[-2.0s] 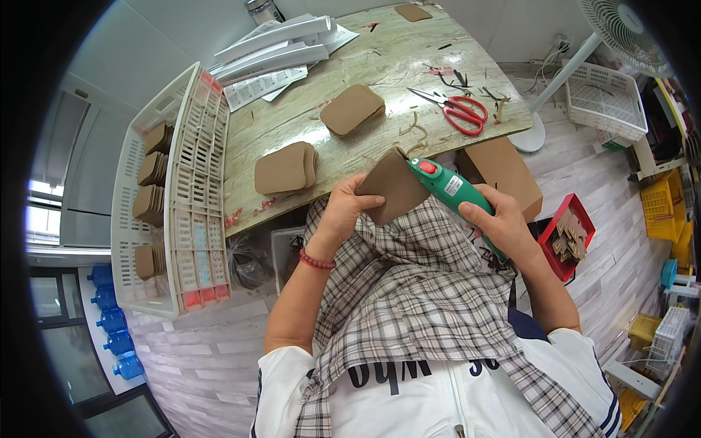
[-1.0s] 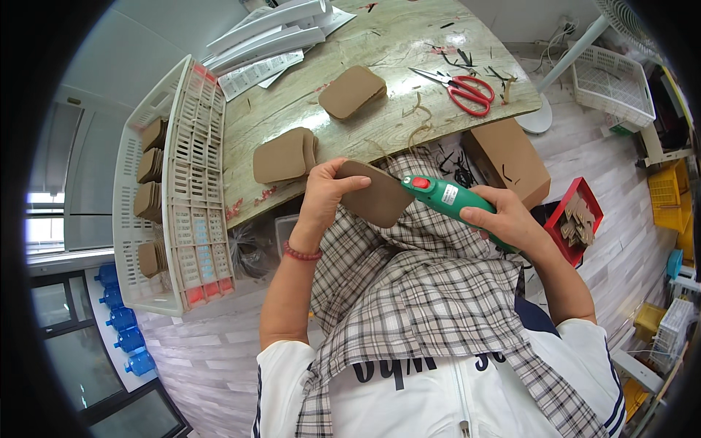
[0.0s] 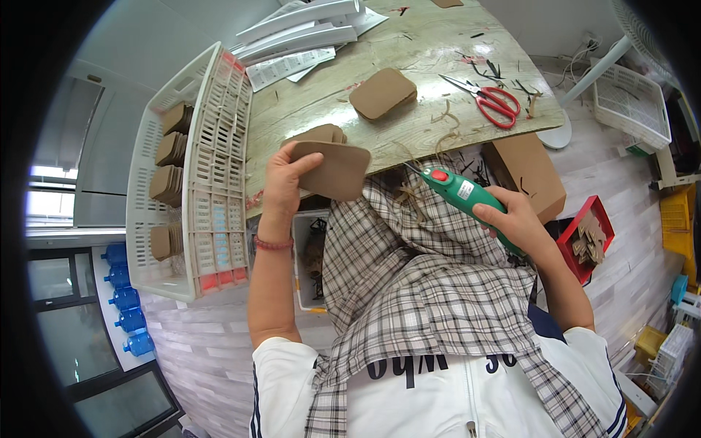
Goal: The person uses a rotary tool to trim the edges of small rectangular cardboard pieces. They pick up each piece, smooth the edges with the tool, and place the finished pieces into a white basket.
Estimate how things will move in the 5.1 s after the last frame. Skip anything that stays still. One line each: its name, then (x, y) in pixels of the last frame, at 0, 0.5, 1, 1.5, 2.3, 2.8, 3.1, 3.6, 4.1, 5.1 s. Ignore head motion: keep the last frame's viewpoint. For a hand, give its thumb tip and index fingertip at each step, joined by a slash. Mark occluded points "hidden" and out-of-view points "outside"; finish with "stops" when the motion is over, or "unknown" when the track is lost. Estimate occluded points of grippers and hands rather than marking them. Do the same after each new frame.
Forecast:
green electric trimming tool: (463, 194) (466, 195) (472, 191) (476, 190) (474, 171) (471, 170) (470, 169) (478, 156) (488, 178) (481, 199)
brown rounded cardboard piece: (331, 170) (309, 154) stops
brown rounded cardboard piece: (382, 92) (382, 91) (403, 113) (407, 120) (377, 111) (382, 113) (395, 119) (421, 139) (406, 152) (403, 194)
left hand: (319, 157)/(318, 147) (366, 103)/(350, 86) (380, 117)/(368, 104) (391, 132)/(377, 112) (381, 125)/(369, 112) (386, 126)/(376, 112) (399, 134)/(389, 120) (425, 153)/(413, 135) (397, 167)/(394, 144) (387, 194)/(393, 178)
right hand: (475, 208)/(473, 207) (475, 209)/(475, 208) (478, 205)/(480, 207) (483, 203)/(485, 207) (478, 186)/(478, 188) unknown

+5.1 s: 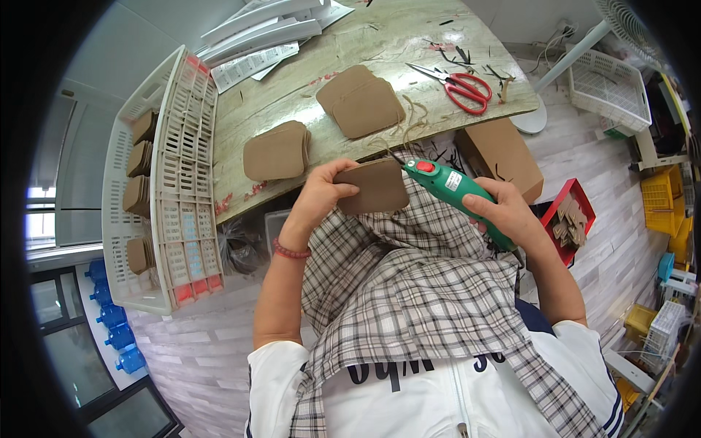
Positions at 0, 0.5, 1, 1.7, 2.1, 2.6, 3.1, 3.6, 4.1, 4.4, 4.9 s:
green electric trimming tool: (455, 188) (451, 197) (445, 203) (429, 196) (452, 179) (460, 176) (451, 166) (446, 162) (450, 153) (455, 153) (463, 187)
brown rounded cardboard piece: (372, 187) (358, 187) (368, 198) (384, 216) (272, 148) stops
brown rounded cardboard piece: (367, 109) (367, 109) (367, 109) (367, 109) (367, 109) (382, 104) (351, 104) (361, 111) (390, 132) (392, 143) (380, 165)
left hand: (356, 189)/(363, 172) (346, 175)/(346, 165) (360, 184)/(360, 173) (376, 197)/(376, 187) (262, 133)/(247, 116) (360, 125)/(349, 104) (357, 119)/(344, 106) (372, 125)/(358, 109) (398, 149)/(384, 129) (399, 162)/(387, 141) (368, 184)/(369, 152)
right hand: (465, 200)/(462, 203) (462, 208)/(460, 210) (455, 214)/(454, 214) (441, 209)/(438, 207) (461, 193)/(457, 193) (469, 191)/(465, 192) (457, 181)/(456, 183) (451, 179)/(450, 182) (455, 169)/(453, 173) (463, 168)/(459, 174) (475, 202)/(473, 200)

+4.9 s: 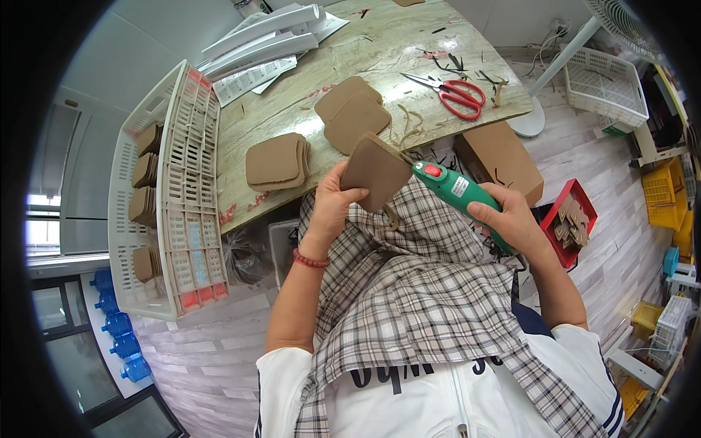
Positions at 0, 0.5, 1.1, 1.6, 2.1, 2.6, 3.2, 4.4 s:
green electric trimming tool: (458, 192) (452, 197) (454, 204) (452, 212) (447, 218) (423, 203) (449, 185) (438, 163)
brown rounded cardboard piece: (376, 173) (391, 195) (370, 205) (360, 206) (377, 219) (388, 232) (274, 164) (274, 164)
left hand: (366, 192)/(367, 161) (381, 212)/(387, 184) (360, 207)/(361, 191) (350, 194)/(349, 186) (373, 208)/(373, 198) (381, 216)/(383, 204) (332, 137)/(316, 108) (366, 128)/(355, 117)
right hand: (469, 206)/(468, 204) (461, 213)/(461, 207) (465, 215)/(463, 217) (463, 222)/(462, 226) (456, 227)/(457, 229) (436, 214)/(437, 215) (460, 196)/(460, 202) (442, 179)/(442, 181)

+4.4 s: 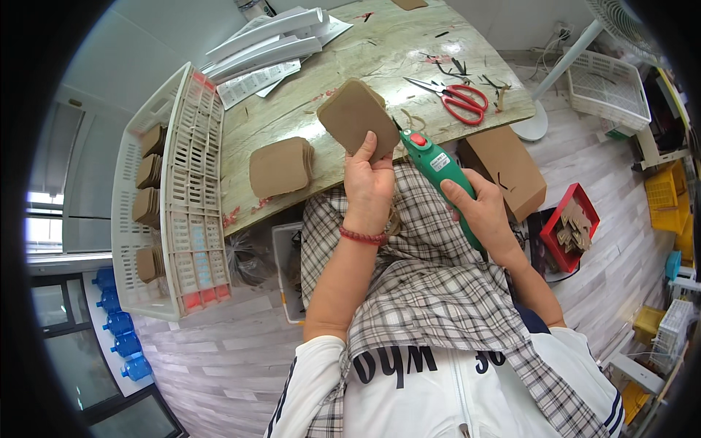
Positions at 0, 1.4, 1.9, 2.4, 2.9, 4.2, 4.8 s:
green electric trimming tool: (440, 169) (457, 191) (457, 200) (454, 211) (447, 216) (453, 187) (451, 172)
brown rounded cardboard piece: (358, 122) (389, 181) (380, 204) (363, 206) (380, 215) (276, 156) (276, 156)
left hand: (369, 133)/(358, 122) (380, 198)/(381, 175) (366, 208)/(371, 192) (354, 192)/(350, 185) (377, 204)/(375, 194) (339, 111)/(333, 97) (362, 120)/(355, 110)
right hand: (444, 185)/(444, 186) (465, 206)/(465, 202) (467, 212)/(465, 213) (465, 222)/(463, 225) (457, 227)/(457, 227) (463, 202)/(460, 204) (454, 187)/(453, 186)

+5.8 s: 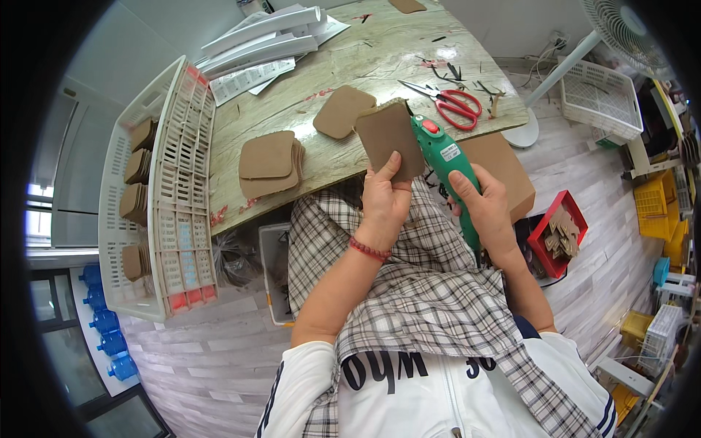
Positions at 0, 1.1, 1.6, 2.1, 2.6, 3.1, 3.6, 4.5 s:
green electric trimming tool: (447, 160) (443, 195) (442, 215) (438, 221) (432, 218) (431, 195) (449, 193) (444, 190)
brown rounded cardboard piece: (390, 142) (380, 195) (350, 205) (364, 216) (377, 228) (266, 162) stops
left hand: (394, 152)/(386, 139) (370, 205)/(372, 185) (339, 193)/(335, 183) (356, 202)/(355, 192) (371, 215)/(371, 205) (259, 158)/(252, 142) (346, 128)/(335, 105) (345, 134)/(335, 132)
right hand: (452, 175)/(449, 178) (451, 210)/(451, 210) (454, 227)/(451, 227) (447, 232)/(448, 230) (441, 231)/(440, 228) (441, 208)/(439, 210) (458, 207)/(455, 209) (451, 205)/(450, 206)

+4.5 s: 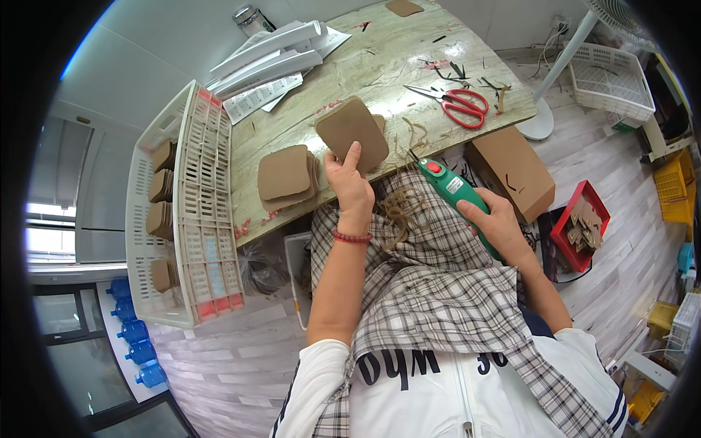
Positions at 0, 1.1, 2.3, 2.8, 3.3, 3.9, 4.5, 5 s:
green electric trimming tool: (455, 192) (455, 175) (460, 206) (465, 211) (464, 222) (448, 231) (469, 238) (462, 244)
brown rounded cardboard piece: (352, 135) (396, 154) (408, 211) (384, 210) (382, 224) (396, 245) (382, 236) (391, 238)
left hand: (355, 144)/(345, 142) (405, 168)/(388, 145) (401, 224)/(409, 191) (377, 210)/(373, 198) (378, 216)/(374, 207) (396, 238)/(392, 223) (371, 235)/(371, 220) (382, 236)/(383, 221)
right hand: (461, 206)/(462, 206) (460, 191)/(461, 193) (468, 221)/(469, 215) (474, 222)/(473, 224) (475, 231)/(476, 235) (458, 243)/(457, 239) (479, 255)/(480, 240) (474, 262)/(475, 242)

